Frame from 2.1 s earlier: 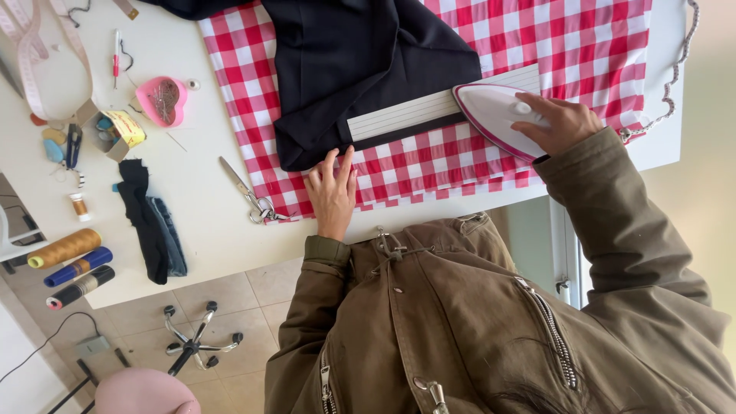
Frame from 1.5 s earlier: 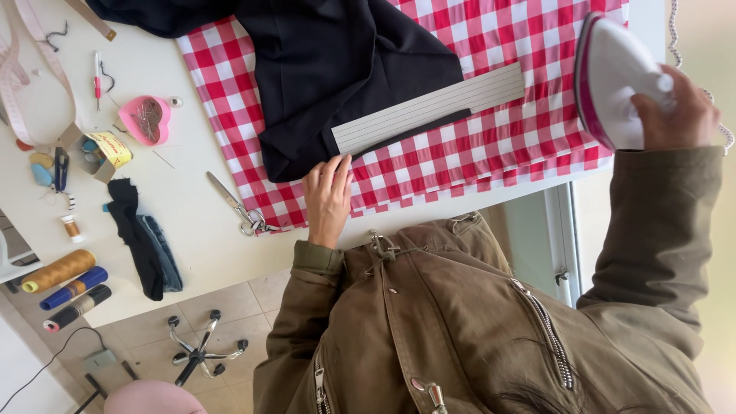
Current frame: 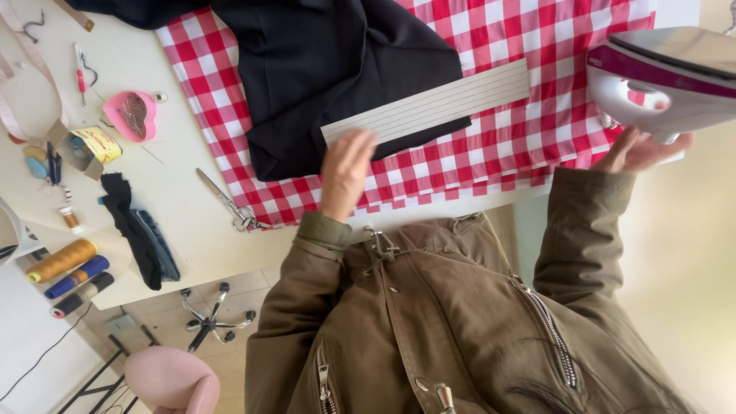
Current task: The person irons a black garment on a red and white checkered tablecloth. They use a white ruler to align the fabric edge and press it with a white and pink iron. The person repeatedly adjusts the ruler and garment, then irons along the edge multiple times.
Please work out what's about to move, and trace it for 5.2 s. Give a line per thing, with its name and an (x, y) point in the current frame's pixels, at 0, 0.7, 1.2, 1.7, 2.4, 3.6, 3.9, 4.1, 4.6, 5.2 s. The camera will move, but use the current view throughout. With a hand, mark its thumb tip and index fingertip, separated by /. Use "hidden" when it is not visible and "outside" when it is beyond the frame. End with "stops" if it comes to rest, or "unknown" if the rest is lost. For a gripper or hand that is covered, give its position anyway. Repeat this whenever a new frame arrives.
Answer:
white lined ruler: (425, 108) (423, 113) (416, 100) (421, 83) stops
left hand: (371, 154)/(378, 139) (340, 153)/(336, 110) (334, 123)/(330, 107) (408, 182)/(415, 171) (415, 173)/(431, 154) (421, 121)/(418, 116) (422, 121)/(417, 117) (418, 129)/(420, 116) (449, 169)/(440, 124) (444, 161)/(443, 122)
right hand: (642, 124)/(695, 120) (509, 100)/(494, 64) (492, 106)/(486, 61) (464, 141)/(464, 134) (463, 136)/(463, 132) (457, 115)/(459, 107) stops

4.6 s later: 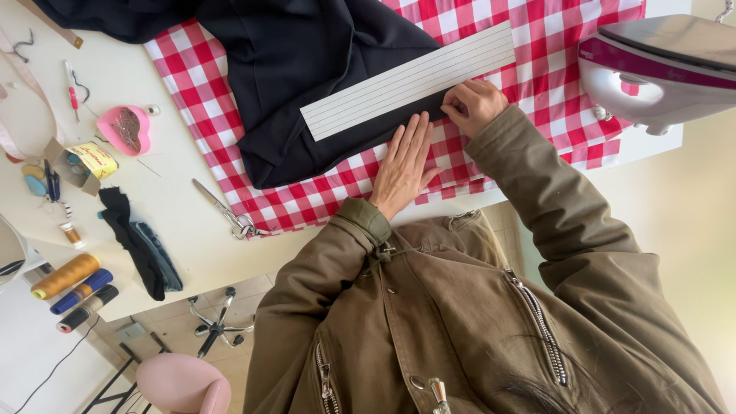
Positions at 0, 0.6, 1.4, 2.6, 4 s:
white and pink iron: (658, 69) (658, 69) (658, 69) (496, 146) (480, 145)
left hand: (442, 167)/(430, 122) (436, 159)/(432, 120) (434, 155)/(434, 118) (432, 153)/(432, 117) (408, 147)/(417, 129)
right hand: (446, 107)/(451, 102) (446, 109)/(452, 102) (514, 109)/(522, 106) (495, 166)/(518, 156) (481, 168)/(502, 153)

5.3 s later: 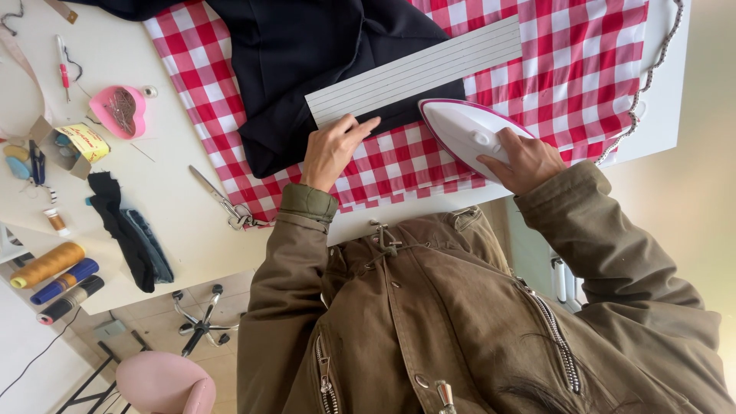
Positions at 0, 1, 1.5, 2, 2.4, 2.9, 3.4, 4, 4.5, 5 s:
white and pink iron: (478, 137) (464, 139) (456, 137) (450, 137) (451, 137) (453, 137) (449, 137) (443, 140) (432, 140) (422, 143)
left hand: (360, 132)/(373, 119) (358, 131)/(385, 116) (351, 133)/(382, 116) (367, 130)/(361, 122) (344, 154)/(335, 134) (334, 154)/(329, 146) (328, 138)/(322, 135) (332, 138)/(319, 139) stops
right hand: (481, 161)/(499, 138) (467, 162)/(485, 137) (463, 161)/(479, 135) (456, 162)/(472, 135) (458, 162)/(472, 134) (458, 161)/(472, 131) (456, 162)/(470, 133) (447, 163)/(462, 137) (438, 165)/(454, 146) (428, 169)/(444, 149)

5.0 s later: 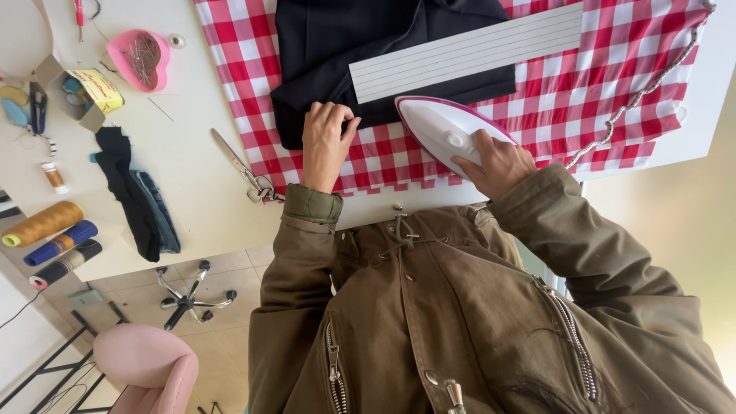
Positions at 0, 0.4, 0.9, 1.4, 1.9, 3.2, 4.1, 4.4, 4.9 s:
white and pink iron: (453, 136) (445, 140) (433, 138) (421, 140) (429, 147) (564, 146) (484, 117) (480, 118) (503, 124)
left hand: (358, 120)/(348, 122) (359, 121)/(348, 121) (358, 120)/(347, 121) (356, 119)/(346, 121) (357, 118)/(347, 120) (361, 122)/(354, 117) (391, 116)/(383, 113) (386, 117)/(380, 111) (400, 115)/(393, 114)
right hand: (456, 163)/(476, 144) (449, 164)/(467, 144) (437, 164)/(457, 144) (424, 166)/(443, 146) (432, 171)/(453, 157) (554, 171)/(573, 148) (472, 149)/(488, 122) (468, 149)/(484, 124) (489, 156)/(511, 130)

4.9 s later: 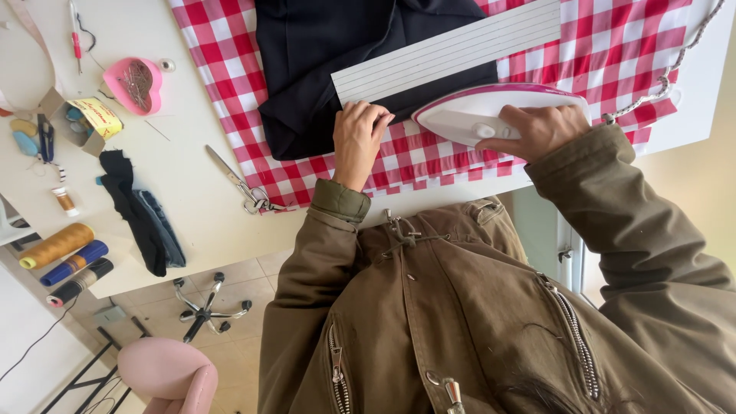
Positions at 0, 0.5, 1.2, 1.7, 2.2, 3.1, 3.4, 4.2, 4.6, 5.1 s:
white and pink iron: (497, 117) (498, 115) (485, 109) (464, 112) (439, 116) (418, 120) (415, 121) (419, 123) (599, 72) (656, 61)
black garment: (351, 46) (353, 43) (350, 44) (351, 43) (351, 41) (350, 42) (351, 39) (354, 37) (333, 59) (333, 59)
left hand: (393, 115)/(385, 115) (390, 113)/(381, 111) (348, 138)/(343, 124) (345, 126)/(336, 127) (348, 121)/(333, 127) (337, 122)/(332, 124) (339, 118)/(331, 122) (335, 118)/(331, 119) outside outside
right hand: (484, 151)/(506, 123) (484, 144)/(506, 121) (473, 140)/(490, 114) (458, 140)/(474, 114) (434, 145)/(452, 118) (413, 146)/(436, 119) (413, 151)/(436, 122) (416, 154)/(439, 126) (604, 106)/(631, 80) (668, 72)/(686, 59)

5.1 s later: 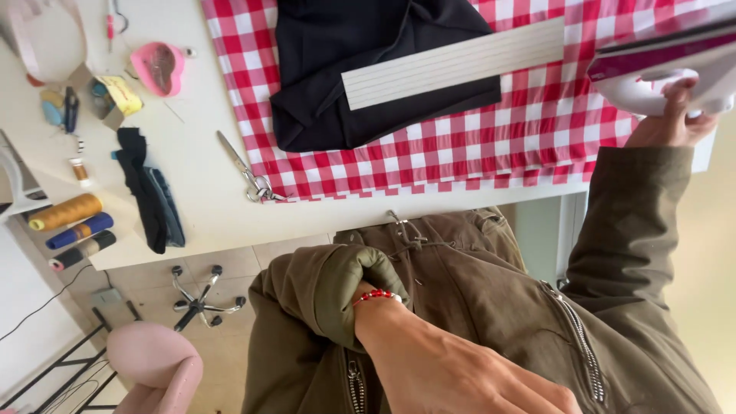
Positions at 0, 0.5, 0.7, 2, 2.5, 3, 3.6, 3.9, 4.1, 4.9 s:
white and pink iron: (667, 71) (685, 74) (694, 77) stops
black garment: (368, 48) (368, 48) (368, 48) (388, 13) outside outside (401, 40) (404, 49) (408, 45) (396, 38)
left hand: outside outside (484, 324)/(514, 280) (384, 20)/(386, 8) outside (313, 46)/(296, 27) (322, 105)/(307, 106) (356, 100)/(299, 55) (362, 69)/(328, 31) (334, 68)/(280, 38)
right hand: (677, 88)/(694, 78) (670, 108)/(706, 103) (628, 140)/(646, 146) (488, 23)/outside unknown

